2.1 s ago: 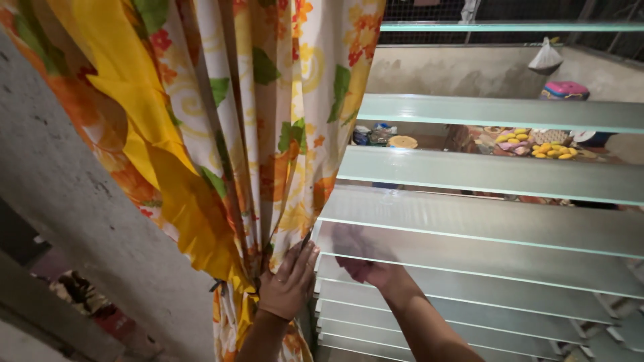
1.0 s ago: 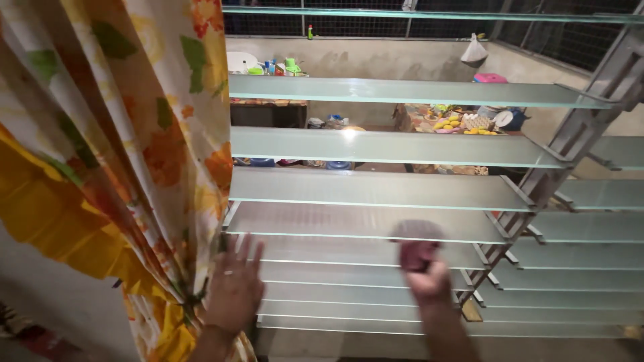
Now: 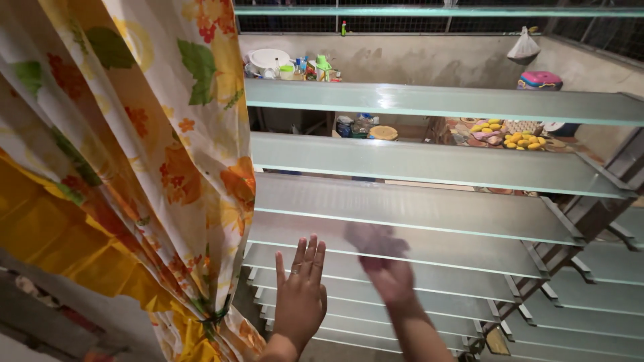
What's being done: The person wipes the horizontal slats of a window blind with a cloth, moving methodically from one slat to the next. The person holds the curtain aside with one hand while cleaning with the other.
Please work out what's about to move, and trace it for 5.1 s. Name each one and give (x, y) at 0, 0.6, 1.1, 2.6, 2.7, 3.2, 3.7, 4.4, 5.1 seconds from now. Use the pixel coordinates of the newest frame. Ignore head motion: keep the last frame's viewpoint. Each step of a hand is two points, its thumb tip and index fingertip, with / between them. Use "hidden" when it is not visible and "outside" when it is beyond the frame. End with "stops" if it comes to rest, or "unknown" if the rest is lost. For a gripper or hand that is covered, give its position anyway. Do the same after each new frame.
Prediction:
maroon cleaning cloth: (374, 244) (490, 280) (479, 310) (472, 330) (478, 321) (444, 256) (413, 246) (495, 256) (522, 253)
left hand: (318, 287)/(322, 242) (330, 287)/(330, 243) (458, 293)/(480, 304) (470, 309)/(455, 281) (467, 306)/(455, 270) (428, 285)/(429, 246) (416, 290)/(430, 247) stops
right hand: (371, 246)/(364, 238) (497, 275)/(493, 257) (487, 323)/(476, 322) (482, 319)/(472, 304) (491, 308)/(478, 303) (455, 252)/(441, 238) (430, 256)/(415, 244) (511, 242)/(498, 231) (529, 247)/(537, 250)

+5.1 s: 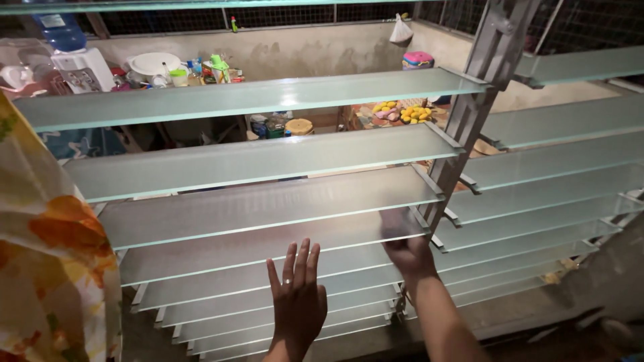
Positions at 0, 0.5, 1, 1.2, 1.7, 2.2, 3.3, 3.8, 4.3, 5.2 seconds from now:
maroon cleaning cloth: (396, 226) (415, 259) (395, 230) (407, 254) (399, 218) (293, 238) (357, 223) (314, 227) (346, 212) (291, 221)
left hand: (313, 288)/(314, 246) (312, 286)/(313, 244) (309, 285)/(313, 243) (309, 286)/(312, 245) (284, 288)/(276, 249) (242, 294)/(227, 253) (237, 294)/(236, 249) (236, 295)/(236, 250) (237, 297)/(236, 250) (223, 322)/(217, 276)
right hand: (401, 220)/(407, 220) (422, 254)/(412, 240) (405, 224)/(403, 217) (412, 256)/(400, 244) (398, 239)/(398, 220) (301, 253)/(287, 240) (365, 234)/(356, 235) (322, 240)/(311, 234) (355, 225)/(343, 212) (302, 234)/(285, 218)

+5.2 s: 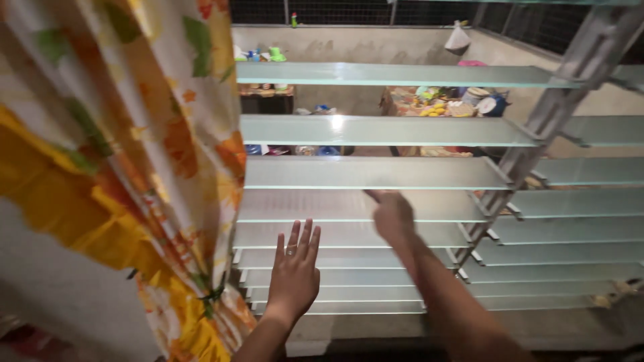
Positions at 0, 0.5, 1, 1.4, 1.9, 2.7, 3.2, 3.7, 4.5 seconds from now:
maroon cleaning cloth: (372, 194) (331, 209) (480, 230) (449, 229) (461, 235) (454, 231) (461, 233) (461, 224) (456, 229)
left hand: (312, 268)/(315, 227) (316, 281)/(317, 240) (399, 279)/(406, 240) (422, 277)/(427, 239) stops
right hand: (383, 206)/(366, 192) (345, 227)/(323, 214) (482, 246)/(471, 234) (439, 241)/(451, 233) (464, 250)/(461, 233) (444, 236)/(457, 233) (460, 247)/(464, 239) (457, 229)/(456, 225) (458, 236)/(463, 233)

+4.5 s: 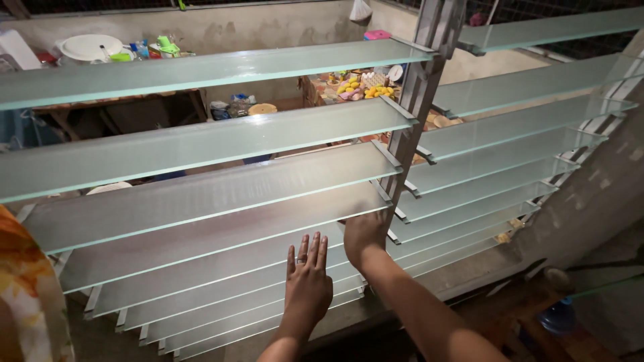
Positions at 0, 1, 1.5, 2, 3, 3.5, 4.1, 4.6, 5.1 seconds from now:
maroon cleaning cloth: (352, 215) (338, 218) (364, 219) (374, 208) (395, 222) (363, 228) hidden hidden (351, 249)
left hand: (321, 278)/(322, 238) (326, 277)/(319, 236) (384, 231)/(365, 224) (382, 216)/(376, 227) (403, 240)/(396, 234) (389, 231)/(384, 236) (393, 224)/(392, 233) (398, 222)/(391, 230) (352, 234)/(354, 245)
right hand: (354, 223)/(359, 218) (338, 227)/(341, 226) (411, 228)/(409, 226) (413, 223)/(413, 218) (404, 232)/(406, 222) (410, 232)/(413, 213) (406, 237)/(411, 214) stops

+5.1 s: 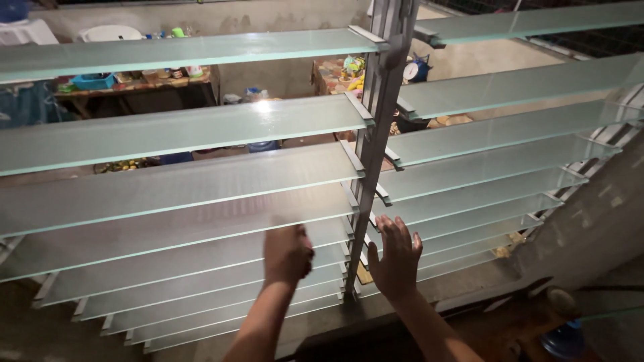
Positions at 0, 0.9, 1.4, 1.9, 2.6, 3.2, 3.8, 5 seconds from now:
maroon cleaning cloth: (306, 251) (335, 235) (321, 219) (270, 233) (270, 232) (283, 242) (252, 256) (300, 223)
left hand: (309, 235)/(310, 247) (321, 212)/(330, 219) (278, 269)/(280, 245) (229, 306)/(210, 266) (193, 307)/(175, 268) (190, 305)/(176, 269) (180, 293)/(174, 270) (176, 291)/(170, 269)
right hand: (369, 245)/(375, 219) (367, 249)/(371, 219) (313, 236)/(313, 223) (268, 234)/(272, 235) (269, 243)/(263, 232) (278, 249)/(276, 237) (237, 241)/(241, 248) (297, 229)/(305, 227)

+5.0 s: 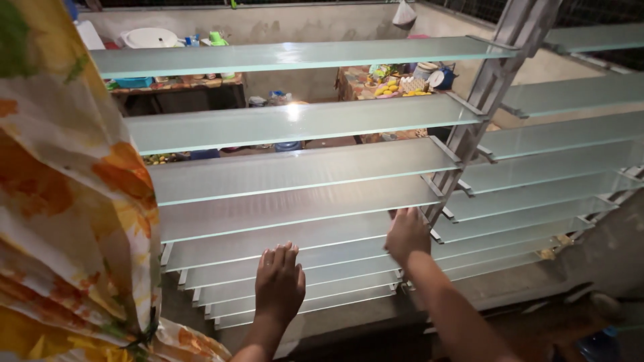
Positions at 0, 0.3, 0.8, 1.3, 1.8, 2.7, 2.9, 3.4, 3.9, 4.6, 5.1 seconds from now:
maroon cleaning cloth: (394, 217) (389, 218) (379, 219) (241, 244) (190, 256) (192, 282) (180, 276) (181, 278) (188, 283) (197, 289) hidden
floral curtain with yellow ruffle: (70, 191) (70, 191) (70, 191) outside outside outside outside outside outside outside outside
left hand: (297, 271)/(294, 250) (293, 274)/(291, 251) (237, 303)/(240, 274) (170, 313)/(149, 277) (173, 304)/(157, 270) (176, 304)/(170, 273) (176, 302)/(171, 274) (173, 303)/(170, 272) (168, 306)/(172, 271) (163, 308)/(170, 270) (172, 307)/(175, 269)
right hand: (394, 223)/(397, 222) (344, 224)/(343, 224) (377, 226)/(374, 219) (237, 253)/(235, 251) (194, 272)/(185, 266) (180, 273)/(175, 268) (177, 275)/(173, 271) (175, 278)/(168, 269) (170, 266)/(182, 261) (180, 277)/(181, 272) (174, 275)/(178, 269)

